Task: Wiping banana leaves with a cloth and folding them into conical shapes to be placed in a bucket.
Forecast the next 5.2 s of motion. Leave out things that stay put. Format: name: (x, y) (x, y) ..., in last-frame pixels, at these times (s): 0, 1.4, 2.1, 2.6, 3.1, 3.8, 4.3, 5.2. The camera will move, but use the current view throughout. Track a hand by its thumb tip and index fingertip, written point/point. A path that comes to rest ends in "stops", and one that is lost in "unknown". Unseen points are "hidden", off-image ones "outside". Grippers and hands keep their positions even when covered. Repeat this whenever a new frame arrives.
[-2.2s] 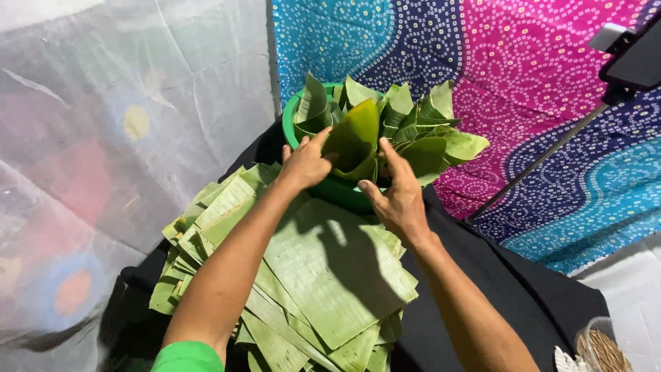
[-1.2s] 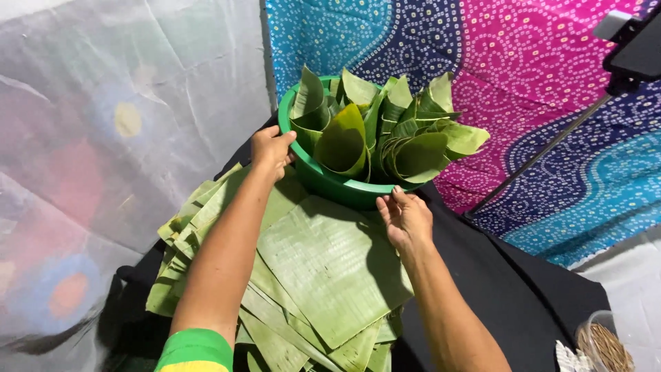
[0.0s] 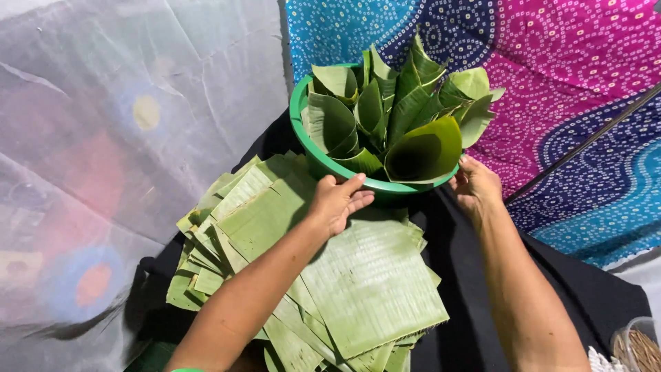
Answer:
square banana leaf sheet: (370, 281) (370, 281) (370, 281) (370, 281) (370, 281) (370, 281) (370, 281) (356, 270)
yellow-green banana leaf cone: (421, 153) (421, 153) (421, 153) (410, 151) (435, 151) (441, 150) (415, 179) (415, 179)
pale green banana leaf cone: (332, 126) (331, 121) (327, 104) (327, 114) (331, 122) (336, 127) (341, 143) (341, 143)
left hand: (358, 174)/(347, 176) (326, 143)/(311, 126) (311, 118)/(302, 115) (307, 120)/(297, 111) (314, 126)/(298, 115) (319, 126)/(303, 108) (328, 181)/(329, 165) (300, 240)/(295, 214)
right hand: (462, 158)/(466, 156) (379, 132)/(375, 130) (369, 124)/(364, 121) (348, 163)/(345, 167) (410, 155)/(406, 154) (407, 177)/(397, 167) (421, 203)/(413, 194) (425, 305)/(426, 295)

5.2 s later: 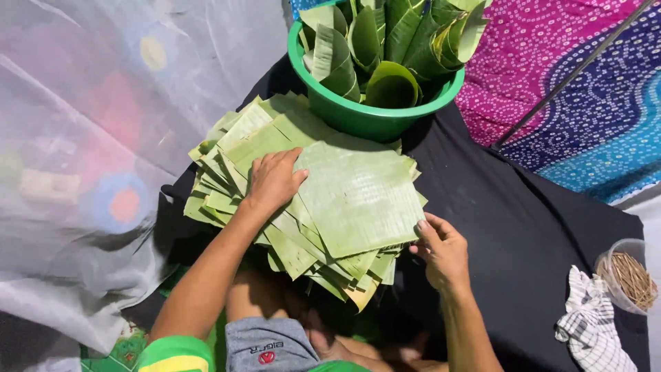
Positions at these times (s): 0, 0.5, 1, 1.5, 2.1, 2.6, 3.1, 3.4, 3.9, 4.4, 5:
square banana leaf sheet: (356, 196) (360, 214) (421, 246) (463, 280) (478, 295) (477, 276) (483, 283) (498, 289) (487, 282) (491, 286) (533, 274)
white checked cloth: (592, 325) (592, 325) (592, 325) (592, 325) (592, 325) (593, 329) (633, 339) (478, 271) (570, 297) (496, 263) (613, 324)
left hand: (305, 174)/(299, 151) (306, 185)/(300, 163) (367, 272)/(349, 234) (409, 311)/(408, 263) (426, 326)/(430, 309) (432, 257)/(423, 228) (436, 253)/(438, 243) (436, 256)/(443, 254) (434, 258)/(439, 256) (432, 260)/(438, 257) (454, 250)/(483, 241)
right hand: (419, 222)/(422, 217) (423, 236)/(429, 232) (466, 304)/(473, 291) (493, 358)/(494, 333) (482, 348)/(483, 335) (556, 353)/(585, 328) outside (443, 292)/(455, 258) (543, 291)/(560, 276) (466, 262)/(480, 243) (634, 332)/(641, 321)

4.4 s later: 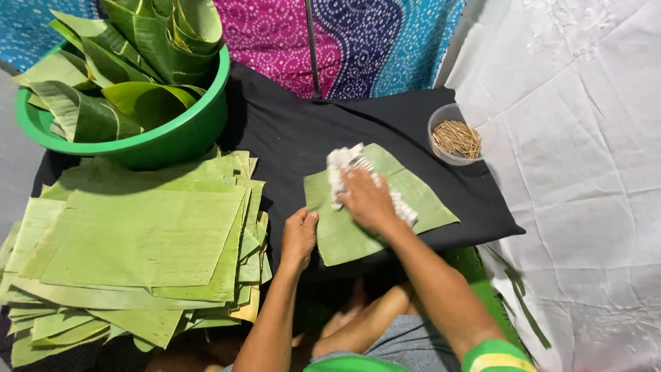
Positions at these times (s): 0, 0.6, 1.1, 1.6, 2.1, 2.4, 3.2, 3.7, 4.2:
square banana leaf sheet: (372, 204) (367, 180) (364, 225) (385, 231) (359, 231) (363, 228) (352, 216) (360, 211) (349, 213)
white checked cloth: (362, 184) (446, 176) (476, 205) (479, 179) (429, 226) (429, 205) (369, 182) (323, 210) (377, 189)
left hand: (314, 216)/(319, 210) (298, 202)/(312, 180) (304, 229)/(323, 223) (330, 232)/(334, 231) (294, 238)/(291, 222) (331, 232)/(325, 207) (309, 233)/(302, 207) stops
right hand: (340, 199)/(343, 176) (458, 173)/(459, 161) (500, 195)/(494, 194) (499, 191)/(491, 186) (448, 208)/(441, 204) (451, 187)/(442, 181) (345, 194)/(347, 173) (312, 216)/(310, 196) (357, 198)/(359, 179)

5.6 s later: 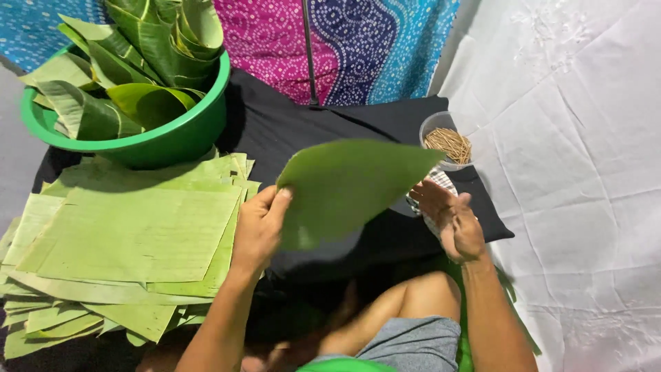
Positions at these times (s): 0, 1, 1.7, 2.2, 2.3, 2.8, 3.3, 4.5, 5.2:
square banana leaf sheet: (346, 188) (349, 219) (349, 223) (339, 225) (341, 224) (345, 225) (349, 224) (349, 166) (351, 160)
left hand: (288, 195)/(298, 199) (341, 206)/(341, 195) (340, 198)/(341, 187) (333, 175)/(321, 171) (336, 187)/(322, 171) (335, 197)/(347, 175) (332, 195)/(348, 180) (328, 191)/(323, 172) (349, 213)/(344, 182)
right hand: (464, 192)/(424, 178) (387, 223)/(394, 190) (398, 231)/(372, 202) (396, 238)/(356, 214) (400, 237)/(357, 212) (397, 236)/(377, 213) (404, 226)/(386, 209) (418, 211)/(384, 189) (341, 181)/(356, 168)

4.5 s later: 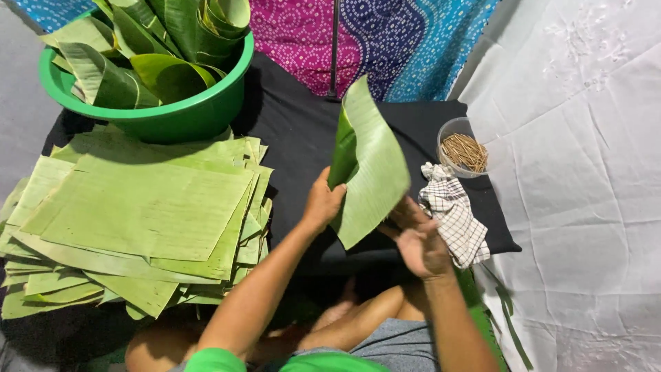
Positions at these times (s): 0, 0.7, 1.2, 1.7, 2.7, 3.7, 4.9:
square banana leaf sheet: (367, 165) (370, 160) (361, 169) (353, 182) (335, 201) (324, 212) (326, 208)
left hand: (343, 189)/(340, 169) (362, 213)/(362, 182) (364, 215)/(354, 191) (345, 168)/(323, 127) (324, 181)/(319, 155) (315, 198)/(318, 199) (310, 184)/(311, 188)
right hand: (437, 218)/(403, 192) (359, 180)/(375, 169) (359, 191)/(371, 184) (364, 212)/(376, 197) (357, 220)/(346, 190) (356, 210)/(340, 186) (348, 226)/(350, 191)

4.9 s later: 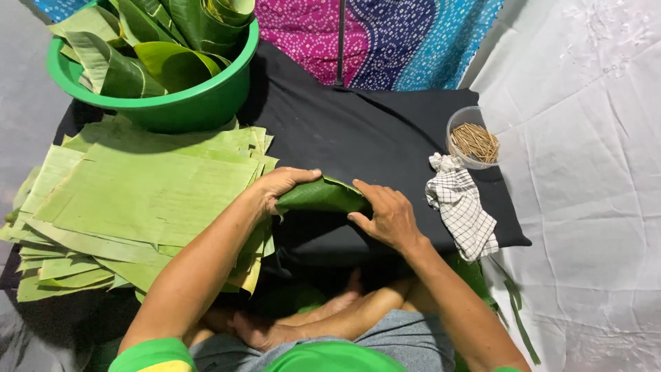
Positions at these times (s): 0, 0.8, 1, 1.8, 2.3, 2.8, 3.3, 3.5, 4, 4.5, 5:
square banana leaf sheet: (330, 197) (326, 197) (329, 185) (313, 163) (329, 166) (329, 168) (336, 193) (339, 208) (339, 207) (341, 214) (346, 217)
left hand: (314, 174)/(315, 177) (314, 186)/(316, 189) (310, 156)/(310, 157) (335, 174)/(314, 171) (347, 182)/(336, 169) (351, 187)/(310, 164) (336, 193)/(325, 185) (340, 201)/(330, 193) (339, 195)/(329, 191) (340, 203)/(332, 200) (340, 202)/(328, 201)
right hand: (353, 216)/(355, 181) (361, 208)/(358, 192) (371, 207)/(370, 187) (343, 225)/(344, 195) (359, 226)/(365, 189) (363, 236)/(363, 189) (367, 216)/(364, 195) (360, 212)/(355, 197) (367, 214)/(366, 185) (357, 206)/(345, 186) (350, 211)/(337, 197)

